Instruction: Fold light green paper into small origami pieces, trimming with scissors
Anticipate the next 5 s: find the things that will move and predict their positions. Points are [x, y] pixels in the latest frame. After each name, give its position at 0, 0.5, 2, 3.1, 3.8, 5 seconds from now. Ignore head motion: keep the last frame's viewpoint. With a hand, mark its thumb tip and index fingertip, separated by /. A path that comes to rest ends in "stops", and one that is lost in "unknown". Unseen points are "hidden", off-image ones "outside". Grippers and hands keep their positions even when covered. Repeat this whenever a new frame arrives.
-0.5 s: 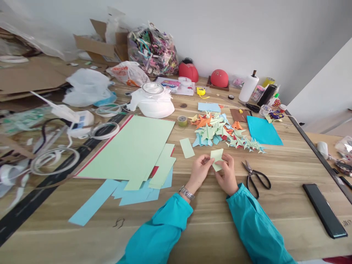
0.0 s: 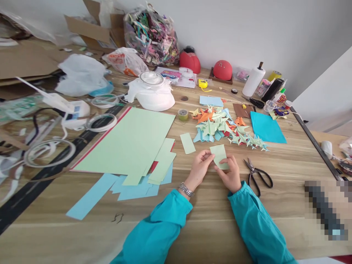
left hand: [216, 155]/[215, 154] [219, 159]/[214, 150] [222, 159]/[212, 157] [221, 159]/[212, 159] [222, 160]/[219, 165] [222, 161]/[220, 166]
right hand: [216, 167]/[219, 164] [223, 160]/[224, 162] [224, 160]/[223, 159] [223, 159]/[222, 160] [224, 159]/[225, 161] [222, 160]/[220, 167]

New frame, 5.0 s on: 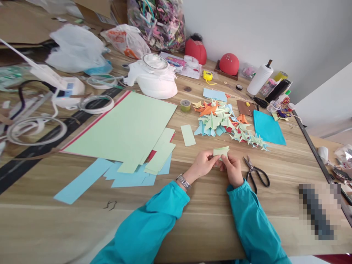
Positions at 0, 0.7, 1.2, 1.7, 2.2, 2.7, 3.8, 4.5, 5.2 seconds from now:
left hand: [223, 156]/[220, 162] [221, 156]/[219, 163] [221, 156]/[217, 162] [219, 153]/[215, 160] [218, 151]/[214, 158] [221, 160]/[218, 165] [223, 161]/[217, 168] [221, 161]/[218, 167] [217, 164]/[216, 168]
right hand: [222, 155]/[220, 162] [221, 158]/[220, 165] [219, 159]/[224, 164] [221, 158]/[226, 164] [224, 156]/[228, 165] [220, 158]/[220, 164] [220, 165]/[220, 171] [222, 157]/[224, 166] [221, 158]/[225, 168]

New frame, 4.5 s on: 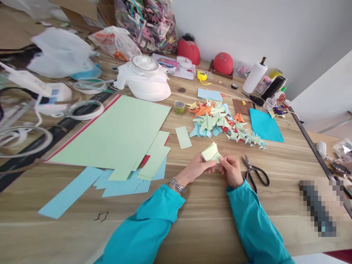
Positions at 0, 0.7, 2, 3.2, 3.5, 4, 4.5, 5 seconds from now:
small light green folding paper: [211, 153] [211, 155] [216, 154] [219, 151] [218, 149] stops
left hand: [218, 162]/[215, 168] [214, 165]/[213, 170] [212, 150]/[215, 149] [219, 158]/[218, 155] [218, 156]/[217, 151] [217, 154]/[214, 149] [215, 152]/[214, 152] [217, 154]/[217, 159]
right hand: [219, 158]/[221, 167] [218, 159]/[222, 169] [217, 163]/[225, 147] [219, 156]/[221, 161] [218, 156]/[223, 152] [218, 155]/[219, 152] [217, 155]/[217, 156] [218, 154]/[218, 156]

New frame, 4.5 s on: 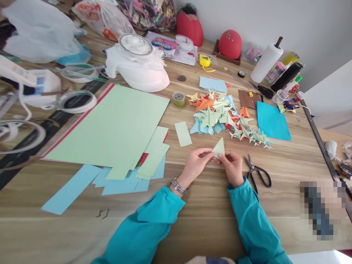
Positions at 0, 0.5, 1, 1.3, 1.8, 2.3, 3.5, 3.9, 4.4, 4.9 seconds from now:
left hand: [216, 152]/[215, 151] [219, 155]/[219, 159] [219, 154]/[219, 160] [218, 153]/[219, 160] [214, 148]/[216, 161] [220, 158]/[216, 168] [216, 154]/[213, 163] [215, 153]/[214, 162] [214, 151]/[211, 161] [220, 160]/[214, 165]
right hand: [219, 155]/[219, 156] [220, 155]/[220, 156] [220, 155]/[220, 156] [220, 154]/[220, 156] [220, 156]/[220, 158] [220, 158]/[219, 159] [219, 158]/[220, 171] [218, 160]/[225, 174] [225, 154]/[221, 163] [216, 161]/[219, 167]

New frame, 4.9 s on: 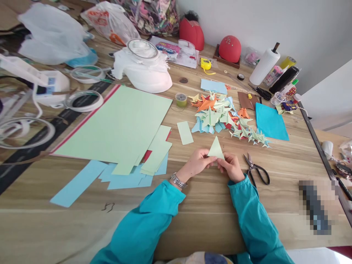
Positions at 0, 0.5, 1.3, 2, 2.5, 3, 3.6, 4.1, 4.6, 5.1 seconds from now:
small light green folding paper: [216, 149] [218, 148] [221, 149] [214, 144] [218, 147] [220, 148] [211, 142] [218, 148] stops
left hand: [220, 158]/[215, 163] [215, 150]/[211, 161] [217, 151]/[214, 159] [212, 147]/[207, 154] [216, 151]/[211, 156] [217, 154]/[211, 158] [210, 147]/[204, 153] [218, 154]/[211, 159] [216, 153]/[207, 157] [215, 151]/[209, 157]
right hand: [217, 159]/[219, 165] [218, 158]/[222, 168] [217, 158]/[217, 165] [219, 159]/[221, 163] [221, 160]/[218, 161] [217, 156]/[218, 161] [224, 157]/[226, 160] [218, 157]/[218, 164] [219, 157]/[226, 167] [222, 156]/[227, 166]

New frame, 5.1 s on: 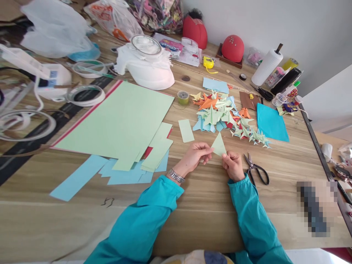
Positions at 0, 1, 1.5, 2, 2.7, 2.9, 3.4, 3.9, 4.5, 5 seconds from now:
small light green folding paper: [219, 145] [223, 148] [226, 147] [221, 147] [221, 157] [220, 157] [218, 157] [224, 159] [221, 159] [216, 154]
left hand: [216, 150]/[210, 156] [219, 153]/[217, 158] [215, 149]/[218, 145] [221, 154]/[220, 143] [222, 159]/[224, 149] [221, 156]/[223, 148] [223, 163]/[228, 152] [223, 154]/[225, 149] [225, 159]/[223, 150] [222, 156]/[220, 149]
right hand: [222, 154]/[228, 165] [225, 151]/[224, 153] [229, 151]/[226, 152] [218, 157]/[218, 155] [222, 155]/[223, 160] [223, 153]/[224, 157] [221, 158]/[222, 152] [227, 158]/[224, 154] [224, 157]/[222, 151] [224, 155]/[221, 154]

